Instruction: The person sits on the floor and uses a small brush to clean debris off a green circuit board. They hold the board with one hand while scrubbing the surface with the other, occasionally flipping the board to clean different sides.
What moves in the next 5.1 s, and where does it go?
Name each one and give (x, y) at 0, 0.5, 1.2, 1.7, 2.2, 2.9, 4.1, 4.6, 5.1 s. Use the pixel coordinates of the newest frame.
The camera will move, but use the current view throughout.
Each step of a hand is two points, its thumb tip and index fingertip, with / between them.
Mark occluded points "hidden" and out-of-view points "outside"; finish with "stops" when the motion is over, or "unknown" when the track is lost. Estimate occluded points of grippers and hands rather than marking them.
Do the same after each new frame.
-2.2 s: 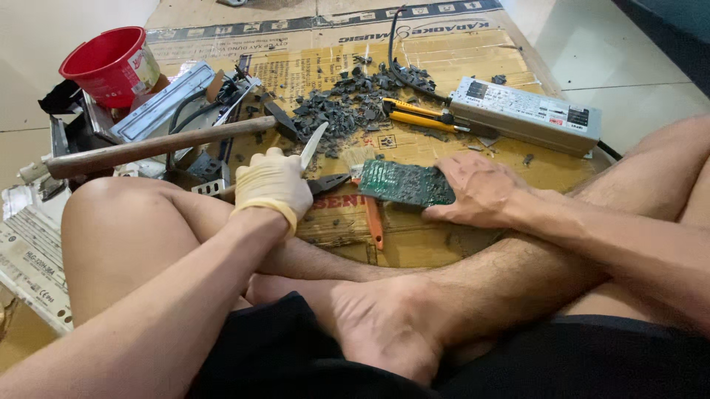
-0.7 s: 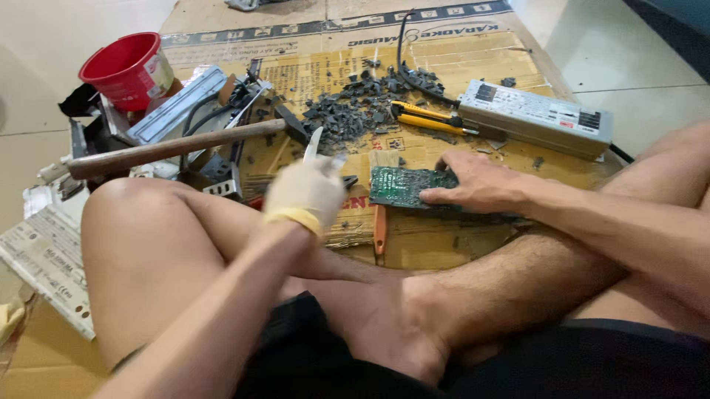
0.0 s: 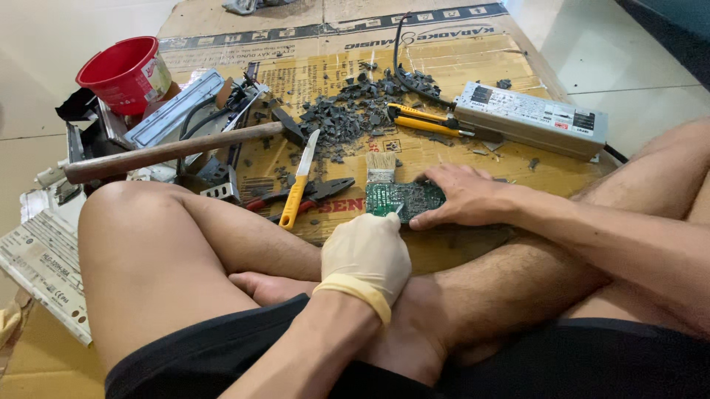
small thin metal scraping tool: (398, 211) (399, 209) (401, 208) (403, 195) hidden hidden hidden hidden hidden
left hand: (390, 232)/(396, 233) (392, 232)/(404, 229) (393, 223)/(403, 217) (394, 213)/(405, 202) (395, 205)/(392, 209) (404, 210)/(410, 212) (392, 203)/(402, 203) (393, 209)/(397, 220) (366, 226)/(380, 226)

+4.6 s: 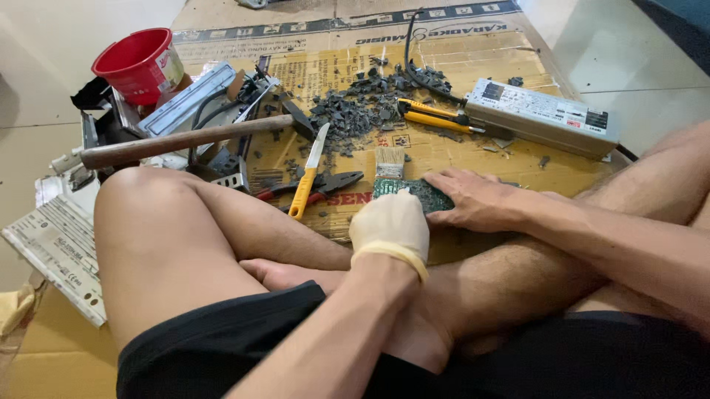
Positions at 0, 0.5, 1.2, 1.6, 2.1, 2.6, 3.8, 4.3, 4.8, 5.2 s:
green circuit board with gray potting: (446, 198) (441, 198) (462, 178) (447, 191) (451, 191) (451, 183) (479, 180) (468, 182) (473, 186) (475, 182)
left hand: (403, 203)/(406, 215) (377, 219)/(390, 220) (375, 218)/(386, 218) (381, 218)/(392, 212) (375, 226)/(380, 228) (386, 225)/(386, 228) (383, 211)/(390, 208) (408, 178)/(406, 182) (426, 163)/(412, 176) (435, 172)/(420, 182)
right hand: (424, 220)/(425, 182) (416, 222)/(425, 180) (425, 183)/(460, 159) (445, 219)/(424, 166) (405, 219)/(411, 174) (405, 211)/(417, 172) (425, 169)/(477, 154) (426, 157)/(439, 149) (429, 156)/(436, 152) (429, 150)/(438, 153)

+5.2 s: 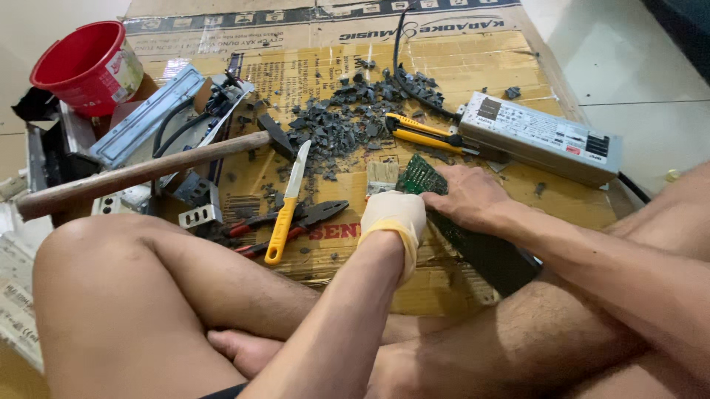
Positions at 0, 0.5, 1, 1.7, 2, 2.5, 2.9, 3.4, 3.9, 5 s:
left hand: (423, 204)/(407, 209) (425, 195)/(409, 201) (423, 201)/(401, 205) (418, 198)/(403, 199) (422, 208)/(404, 205) (423, 206)/(405, 204) (421, 193)/(404, 196) (427, 206)/(423, 208) (415, 203)/(401, 206) (428, 209)/(415, 215)
right hand: (417, 187)/(427, 185) (417, 195)/(425, 192) (426, 188)/(432, 179) (421, 189)/(429, 187) (415, 195)/(425, 190) (416, 194)/(421, 187) (415, 192)/(422, 185) (420, 189)/(433, 197) (420, 196)/(433, 201) (422, 198)/(433, 204)

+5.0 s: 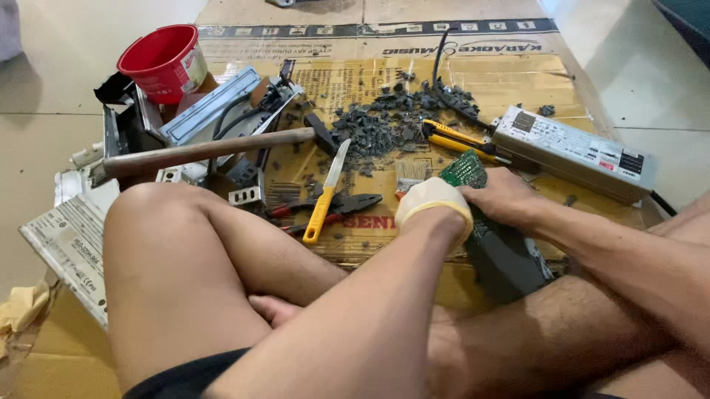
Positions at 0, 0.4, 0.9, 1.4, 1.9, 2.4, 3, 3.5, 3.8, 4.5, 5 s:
green circuit board with gray potting: (494, 225) (494, 227) (497, 227) (485, 232) (482, 223) (485, 227) (486, 224) (486, 224) (488, 232) (490, 243) (490, 245)
small thin metal scraping tool: hidden hidden hidden (410, 211) (417, 231) (423, 252) hidden hidden hidden hidden hidden
left hand: (463, 202)/(448, 209) (459, 208)/(449, 210) (462, 210)/(463, 215) (403, 224)/(409, 230) (417, 249)/(420, 247) (422, 268)/(429, 262) (430, 261)/(437, 256) (433, 250)/(440, 245) (432, 255)/(442, 250) (439, 271)/(451, 261) (427, 255)/(416, 250)
right hand: (456, 194)/(466, 202) (455, 191)/(466, 201) (455, 191)/(471, 202) (425, 202)/(460, 176) (461, 252)/(449, 198) (449, 249)/(457, 200) (452, 246)/(457, 202) (451, 247)/(455, 200) (458, 265)/(453, 210) (473, 285)/(453, 226) (470, 283)/(451, 228)

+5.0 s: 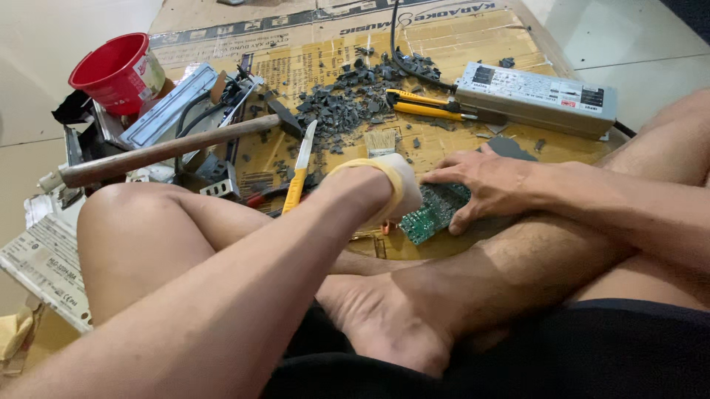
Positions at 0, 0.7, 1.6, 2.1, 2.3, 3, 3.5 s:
green circuit board with gray potting: (463, 193) (463, 185) (462, 180) (461, 181) (461, 181) (458, 183) (452, 182)
left hand: (399, 208)/(389, 206) (420, 210)/(413, 207) (410, 205)/(424, 207) (409, 200)/(418, 203) (412, 197)/(411, 198) (397, 188)/(411, 187) (407, 214)/(418, 209)
right hand: (448, 233)/(424, 184) (436, 216)/(429, 176) (431, 217)/(430, 161) (433, 216)/(432, 161) (434, 214)/(433, 161) (436, 222)/(433, 166) (461, 206)/(428, 168)

